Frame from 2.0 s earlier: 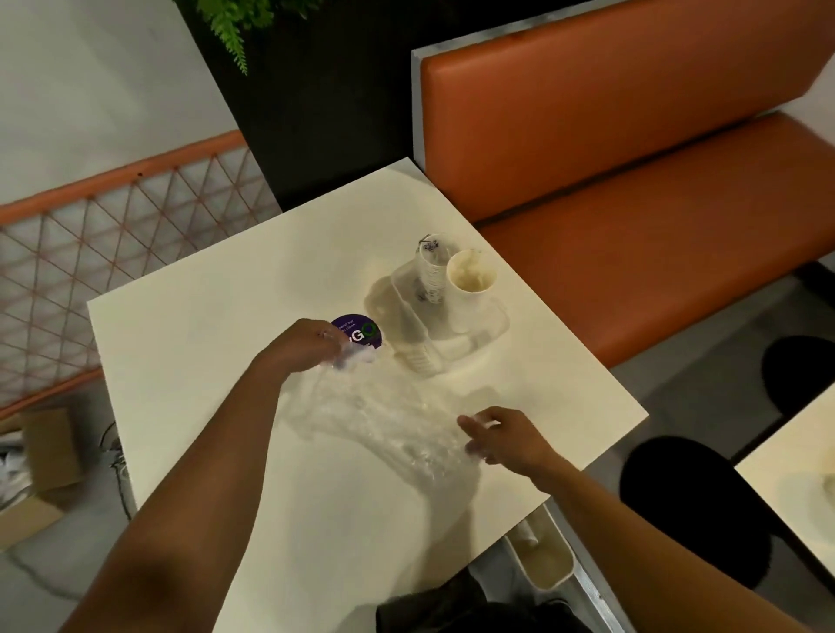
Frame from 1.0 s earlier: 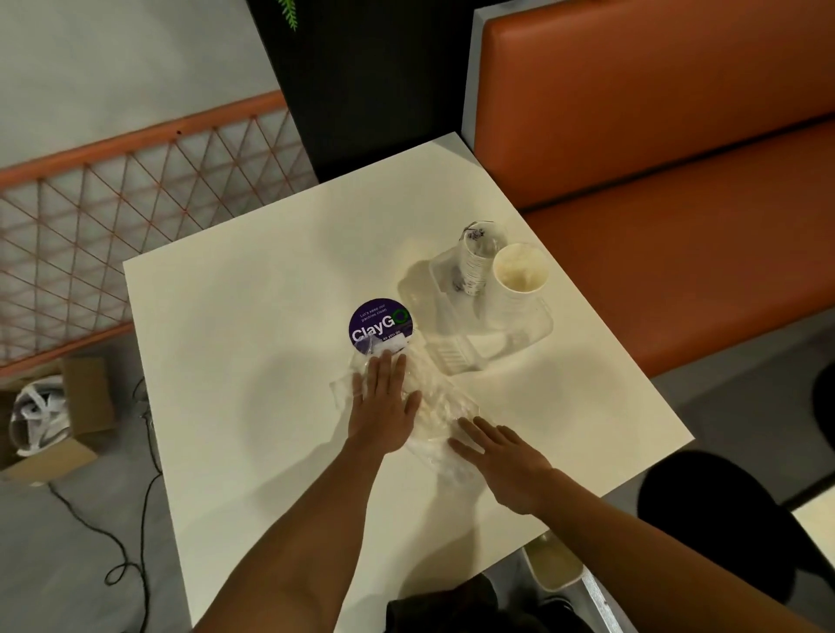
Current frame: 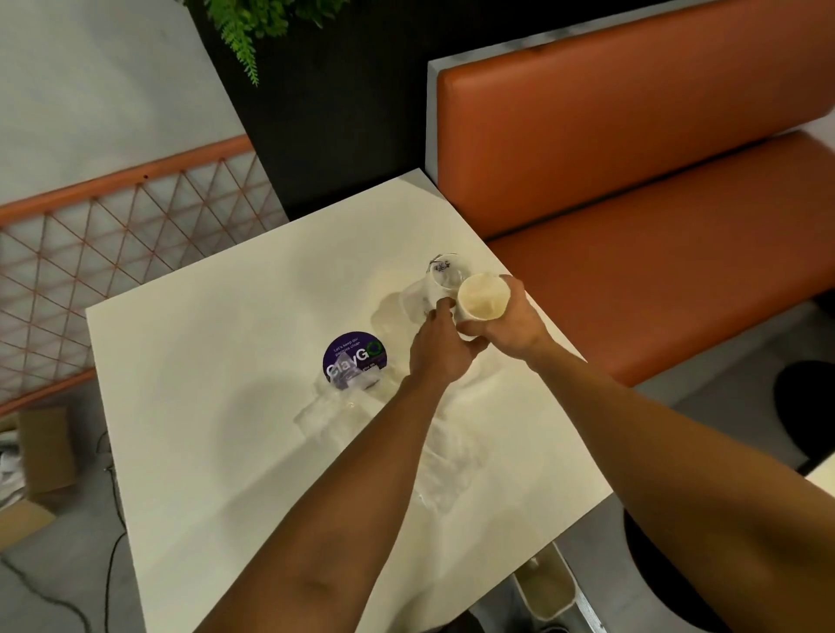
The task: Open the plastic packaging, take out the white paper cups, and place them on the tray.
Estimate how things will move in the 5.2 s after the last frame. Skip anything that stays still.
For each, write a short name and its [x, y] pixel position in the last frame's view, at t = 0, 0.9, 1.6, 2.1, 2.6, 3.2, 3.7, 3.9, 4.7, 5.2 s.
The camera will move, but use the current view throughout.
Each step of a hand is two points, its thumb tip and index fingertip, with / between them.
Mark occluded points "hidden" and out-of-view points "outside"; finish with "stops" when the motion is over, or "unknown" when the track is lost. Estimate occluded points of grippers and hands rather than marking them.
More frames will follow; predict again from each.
stack of white paper cups: [479, 307] [595, 367] outside outside outside outside outside outside outside outside
clear plastic sleeve with tied end: [478, 313] [592, 378] outside outside outside outside outside outside hidden outside
left hand: [490, 336]/[454, 306] [606, 425]/[569, 365] outside outside outside outside outside unknown
right hand: [453, 329]/[493, 280] [618, 305]/[624, 264] outside outside outside outside outside outside outside outside

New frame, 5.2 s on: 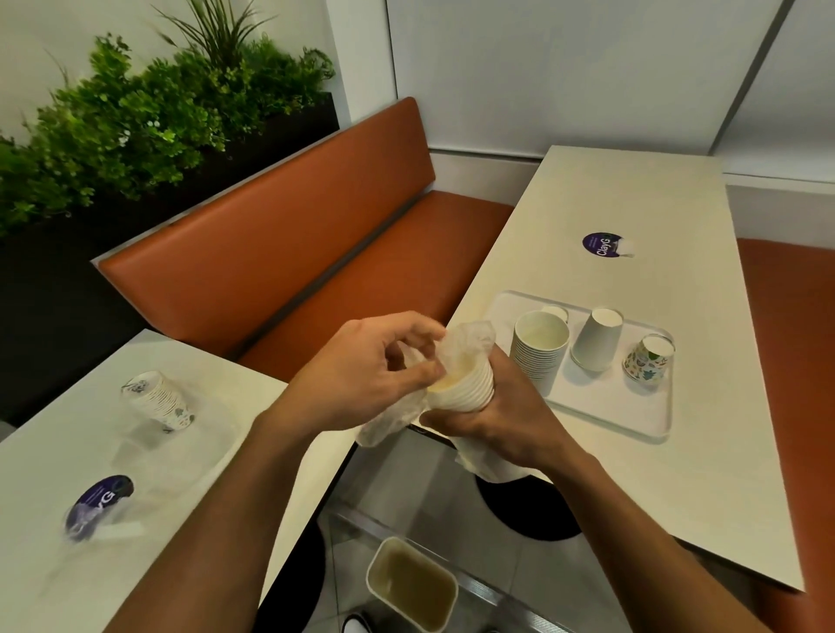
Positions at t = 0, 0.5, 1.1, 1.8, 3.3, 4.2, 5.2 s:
stack of white paper cups: [466, 392] [475, 382] [457, 365] [455, 389] [438, 387] [449, 377] [443, 378]
clear plastic sleeve with tied end: [444, 378] [445, 324] [457, 295] [465, 315] [399, 370] [455, 423] [424, 445]
left hand: [447, 366]/[452, 334] [356, 318]/[363, 294] [480, 424]/[461, 375] [478, 468]/[460, 415] [389, 305]/[421, 318] [437, 373]/[423, 340] [409, 369]/[421, 377]
right hand: [419, 415]/[446, 341] [437, 391]/[462, 337] [431, 351]/[444, 326] [446, 332]/[441, 320] [408, 429]/[438, 338] [421, 410]/[433, 341] [420, 407]/[443, 330]

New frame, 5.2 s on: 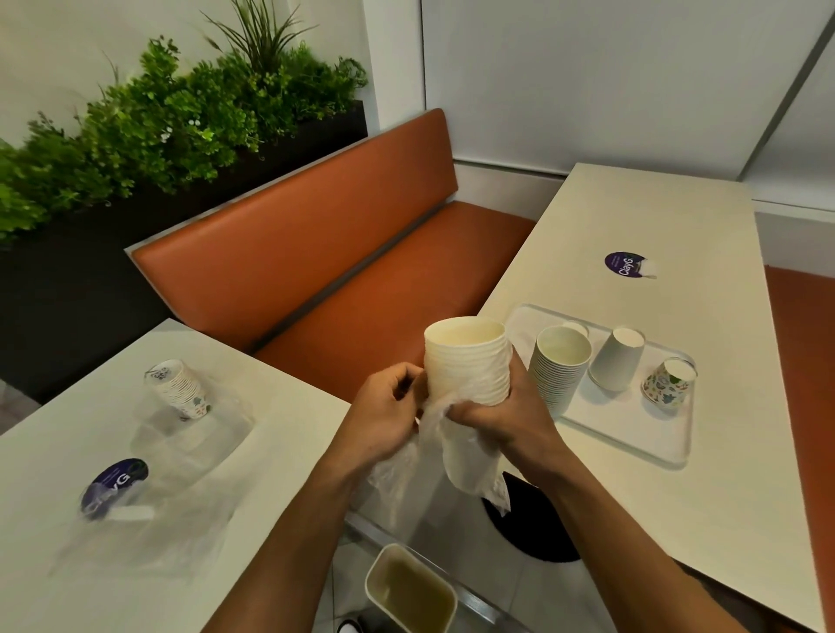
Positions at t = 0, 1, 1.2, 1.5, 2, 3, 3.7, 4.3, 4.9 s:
stack of white paper cups: [467, 385] [471, 356] [463, 345] [460, 344] [465, 373] [386, 331] [349, 300] [305, 310] [285, 306]
clear plastic sleeve with tied end: [444, 450] [456, 423] [457, 425] [452, 424] [449, 445] [365, 401] [315, 365] [283, 366] [251, 378]
left hand: [432, 373]/[444, 382] [477, 416]/[459, 370] [473, 407]/[458, 366] [467, 402]/[447, 361] [466, 437]/[456, 396] [381, 389]/[375, 349] [341, 362]/[332, 327] [306, 380]/[300, 342] [236, 390]/[254, 386]
right hand: [445, 412]/[468, 337] [451, 343]/[466, 317] [439, 348]/[457, 324] [443, 371]/[449, 339] [454, 348]/[465, 325] [354, 380]/[371, 344] [305, 335]/[337, 306] [270, 326]/[293, 297] [252, 324]/[284, 284]

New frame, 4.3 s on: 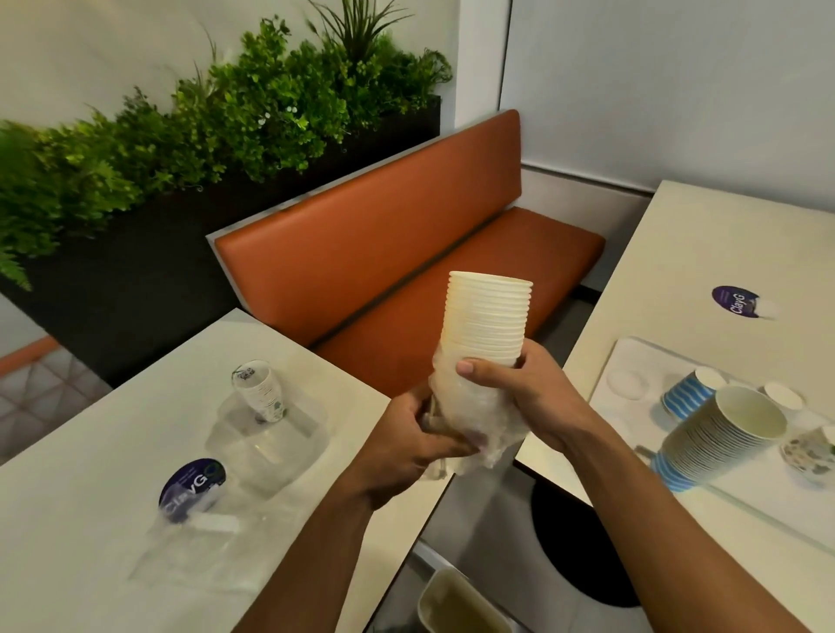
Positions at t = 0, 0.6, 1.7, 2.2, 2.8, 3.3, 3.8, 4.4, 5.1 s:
stack of white paper cups: [483, 350] [452, 341] [427, 374] [346, 407] [393, 405] [597, 447] [806, 548] [812, 501] [810, 498]
clear plastic sleeve with tied end: [472, 420] [418, 420] [215, 460] [189, 483] stops
left hand: [482, 432]/[464, 382] [390, 430]/[398, 423] [191, 493]/[181, 492] [196, 498]/[156, 486] [240, 439]/[233, 421] [537, 476]/[550, 430] [728, 561]/[728, 514] [757, 545]/[755, 489] [639, 558]/[642, 541]
right hand: [459, 370]/[461, 330] [425, 360]/[445, 312] [399, 382]/[421, 341] [329, 427]/[341, 382] [368, 434]/[394, 376] [565, 486]/[598, 423] [750, 583]/[798, 538] [775, 531]/[814, 496] [651, 551]/[657, 542]

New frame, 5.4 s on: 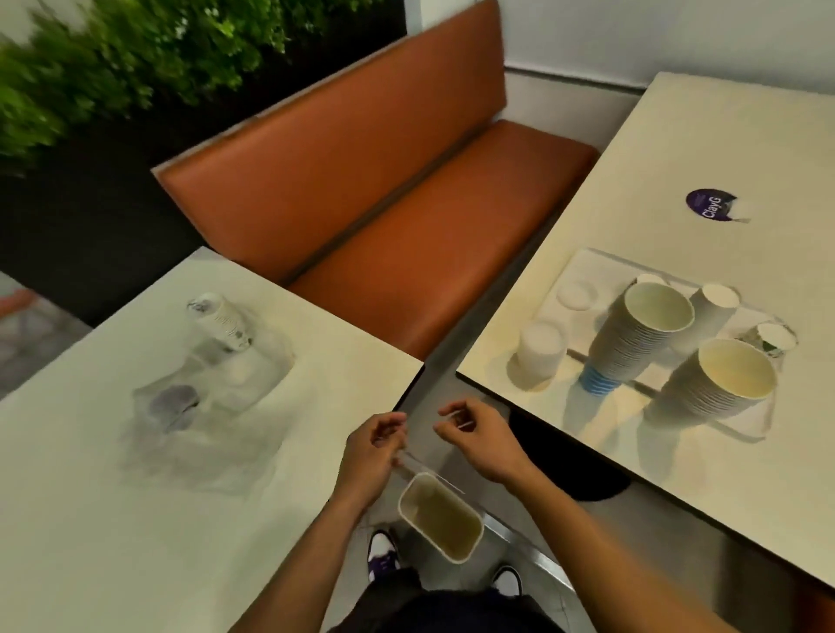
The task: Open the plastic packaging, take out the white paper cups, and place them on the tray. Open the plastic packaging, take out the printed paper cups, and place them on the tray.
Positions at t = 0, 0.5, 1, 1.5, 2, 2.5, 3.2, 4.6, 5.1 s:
plastic-wrapped stack of printed paper cups: [219, 321] [219, 321] [219, 321] [230, 315] [230, 303] [334, 321] [505, 373] [621, 404] [627, 376]
left hand: [401, 432]/[406, 417] [210, 396]/[206, 379] [210, 335]/[175, 324] [225, 318]/[200, 303] [202, 290]/[189, 278] [292, 292]/[286, 265] [549, 432]/[509, 365] [747, 424]/[630, 318] [739, 435]/[662, 362]
right hand: [434, 426]/[439, 416] [259, 363]/[274, 360] [205, 300]/[227, 310] [197, 309]/[219, 298] [194, 307]/[216, 269] [307, 373]/[318, 325] [480, 447]/[497, 377] [603, 484]/[625, 401] [604, 467]/[628, 388]

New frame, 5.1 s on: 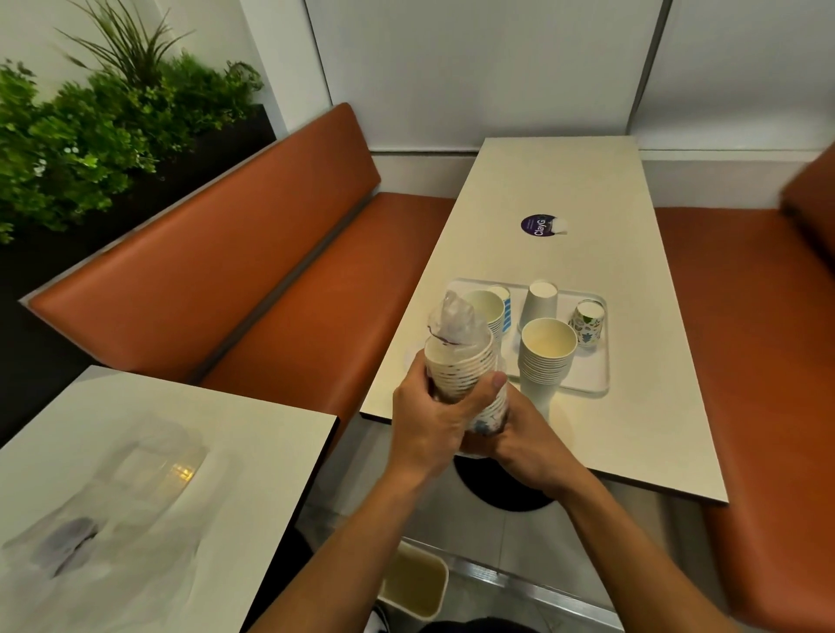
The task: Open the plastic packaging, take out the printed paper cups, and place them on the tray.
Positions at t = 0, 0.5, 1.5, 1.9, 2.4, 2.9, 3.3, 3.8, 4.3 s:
plastic-wrapped stack of printed paper cups: [465, 365] [473, 349] [496, 365] [503, 379] [502, 366] [505, 373] [500, 368] [501, 369] [498, 389]
left hand: [502, 375]/[461, 343] [511, 406]/[482, 362] [508, 429]/[485, 375] [522, 432]/[498, 387] [519, 423]/[496, 379] [521, 429]/[495, 382] [515, 429]/[487, 378] [443, 347]/[466, 333] [501, 395]/[488, 380]
right hand: [452, 440]/[455, 372] [463, 429]/[466, 357] [466, 410]/[469, 369] [483, 355]/[492, 327] [481, 391]/[477, 347] [480, 392]/[482, 357] [475, 403]/[467, 371] [483, 413]/[488, 353] [483, 437]/[481, 369]

